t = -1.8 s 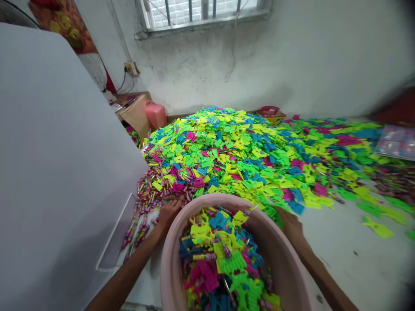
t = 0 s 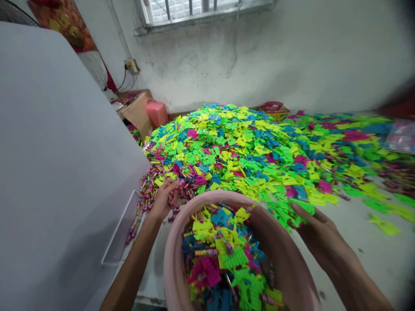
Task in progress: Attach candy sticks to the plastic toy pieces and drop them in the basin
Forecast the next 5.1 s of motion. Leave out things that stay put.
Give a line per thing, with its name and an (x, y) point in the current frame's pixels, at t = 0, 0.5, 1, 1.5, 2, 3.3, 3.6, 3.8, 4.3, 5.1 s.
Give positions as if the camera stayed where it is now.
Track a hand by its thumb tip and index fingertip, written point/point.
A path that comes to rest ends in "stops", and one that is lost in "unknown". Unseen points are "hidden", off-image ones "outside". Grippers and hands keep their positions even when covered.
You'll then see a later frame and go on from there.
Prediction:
green plastic toy piece: (301, 208) (241, 226) (254, 237) (249, 240) (262, 243) (263, 292) hidden hidden hidden hidden
green plastic toy piece: hidden hidden hidden hidden hidden hidden hidden (280, 207) (266, 222) (275, 229)
handful of striped candy sticks: (174, 197) (200, 214) (216, 229) (212, 237) (226, 249) (191, 232) (189, 228) (190, 216) (213, 215) (232, 236)
left hand: (180, 181)/(179, 183) (216, 209)/(217, 207) (234, 227)/(239, 213) (226, 232)/(233, 222) (240, 242)/(243, 230) (200, 214)/(198, 212) (197, 212)/(194, 210) (203, 211)/(197, 209) (230, 212)/(224, 207) (248, 232)/(245, 226)
right hand: (287, 205)/(292, 207) (236, 232)/(235, 222) (250, 231)/(238, 219) (243, 230)/(238, 222) (272, 225)/(258, 227) (269, 188)/(266, 187) (269, 184)/(268, 183) (272, 183)/(276, 186) (264, 215)/(264, 211) (263, 225)/(259, 217)

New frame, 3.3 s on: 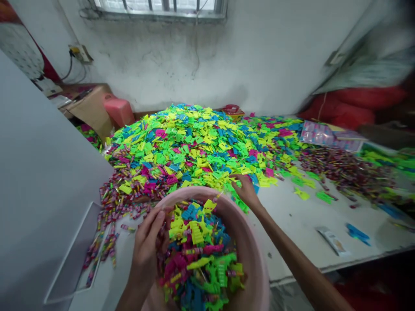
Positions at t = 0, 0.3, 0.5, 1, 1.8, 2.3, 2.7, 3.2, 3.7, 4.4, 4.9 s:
green plastic toy piece: hidden hidden (238, 193) (225, 208) (230, 212) (228, 216) (224, 218) (225, 215) (219, 222) (222, 225) (234, 218)
handful of striped candy sticks: (158, 232) (156, 230) (157, 217) (179, 211) (196, 226) (199, 231) (199, 235) (207, 235) (200, 226) (194, 231) (189, 236)
left hand: (166, 212)/(166, 211) (163, 211)/(162, 210) (170, 209)/(164, 209) (193, 205)/(190, 201) (209, 219)/(207, 214) (212, 224)/(210, 222) (208, 227)/(212, 225) (209, 228)/(211, 223) (229, 240)/(206, 215) (223, 239)/(215, 225) (202, 221)/(200, 231)
right hand: (229, 178)/(227, 178) (230, 175)/(229, 175) (230, 174)/(234, 176) (221, 202)/(222, 198) (219, 210)/(217, 203) (227, 201)/(217, 204) (221, 204)/(213, 213) (225, 201)/(214, 214) (224, 217)/(212, 211) (223, 222)/(217, 216) (232, 215)/(222, 208)

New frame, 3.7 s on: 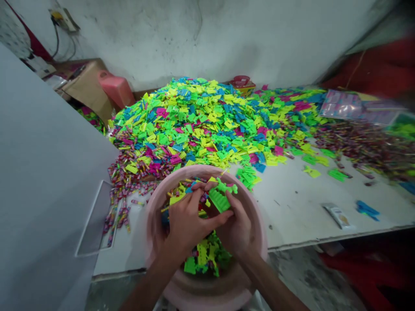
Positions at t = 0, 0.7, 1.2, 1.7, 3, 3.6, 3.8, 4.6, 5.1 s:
green plastic toy piece: (221, 196) (225, 199) (236, 193) (218, 241) hidden hidden hidden hidden hidden
green plastic toy piece: hidden hidden hidden (249, 176) (217, 195) (217, 195) (216, 195) (213, 195) (213, 193)
handful of striped candy sticks: (202, 200) (196, 204) (191, 208) (183, 190) (193, 199) (193, 199) (193, 200) hidden hidden
left hand: (230, 212)/(208, 190) (225, 211)/(217, 199) (204, 195)/(202, 204) (187, 188)/(190, 181) (202, 190)/(204, 193) (201, 193)/(201, 194) (201, 192)/(201, 193) (217, 208)/(203, 197) (217, 205)/(205, 203)
right hand: (226, 191)/(213, 185) (225, 197)/(220, 191) (234, 188)/(224, 183) (246, 173)/(249, 172) (217, 191)/(215, 183) (215, 191)/(214, 183) (214, 192)/(213, 182) (210, 190)/(209, 191) (211, 188)/(211, 186)

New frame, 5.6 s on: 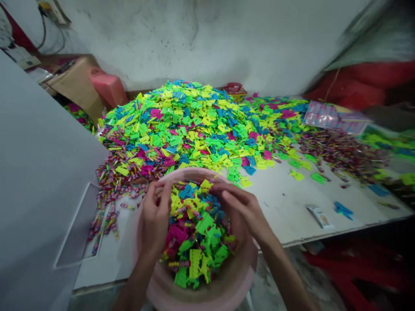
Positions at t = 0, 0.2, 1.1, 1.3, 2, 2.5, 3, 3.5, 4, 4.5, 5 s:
green plastic toy piece: hidden hidden (229, 182) (218, 191) (205, 203) (205, 203) (207, 204) (207, 206) (206, 207) (205, 202) (191, 227)
handful of striped candy sticks: (159, 195) (167, 201) (172, 193) (176, 195) (180, 200) (182, 199) hidden hidden hidden hidden hidden
left hand: (171, 186)/(170, 191) (169, 189)/(167, 186) (182, 185)/(182, 194) (188, 188)/(189, 194) (189, 190)/(193, 196) (192, 191)/(195, 195) (198, 199)/(198, 199) (211, 214)/(193, 204) (213, 217)/(193, 205) (207, 207)/(193, 200) (175, 194)/(181, 178)
right hand: (225, 191)/(218, 188) (242, 180)/(241, 181) (231, 185)/(232, 181) (212, 196)/(211, 189) (202, 208)/(202, 205) (201, 205)/(197, 201) (204, 200)/(203, 205) (206, 201)/(199, 200) (206, 202)/(200, 204) (208, 197)/(203, 198) (247, 175)/(244, 176)

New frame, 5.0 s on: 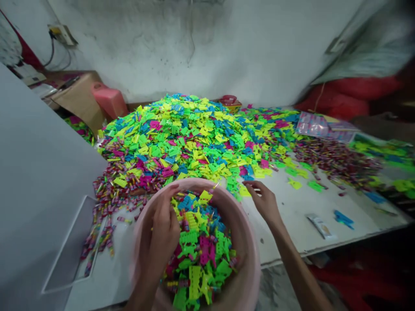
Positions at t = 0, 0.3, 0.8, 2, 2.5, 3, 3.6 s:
yellow plastic toy piece: (245, 191) (245, 194) (224, 203) (209, 214) (211, 217) (202, 213) (194, 204)
handful of striped candy sticks: hidden (169, 206) (182, 209) (192, 213) (197, 213) hidden hidden
left hand: (172, 207)/(178, 190) (180, 201)/(174, 198) (181, 204)/(183, 196) (194, 213)/(201, 210) (197, 215)/(203, 212) (202, 222)/(193, 199) (195, 211)/(185, 197)
right hand: (244, 185)/(241, 186) (240, 188)/(246, 188) (219, 195)/(219, 192) (203, 205)/(204, 208) (205, 205)/(206, 209) (201, 200)/(202, 203) (190, 193)/(192, 197)

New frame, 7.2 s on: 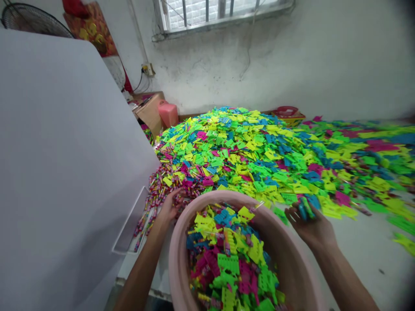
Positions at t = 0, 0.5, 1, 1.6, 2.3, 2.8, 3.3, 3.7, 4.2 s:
green and blue plastic toy pieces: (305, 209) (293, 201) (277, 211) (266, 220) (261, 224) (258, 226) (251, 233) (248, 236) (247, 240)
handful of striped candy sticks: (180, 200) (183, 196) (193, 208) (220, 220) (197, 220) (163, 207) (173, 213) (192, 222) (206, 231)
left hand: (180, 186)/(183, 185) (187, 185)/(185, 187) (201, 194)/(196, 199) (237, 218)/(234, 215) (216, 215)/(212, 215) (177, 201)/(166, 196) (189, 215)/(180, 204) (209, 215)/(213, 213) (222, 224)/(222, 223)
right hand: (304, 201)/(302, 202) (301, 193)/(299, 192) (274, 202)/(271, 203) (271, 212)/(269, 211) (263, 217)/(262, 205) (258, 222)/(261, 207) (246, 228)/(248, 214) (242, 230)/(242, 217) (239, 232)/(238, 224)

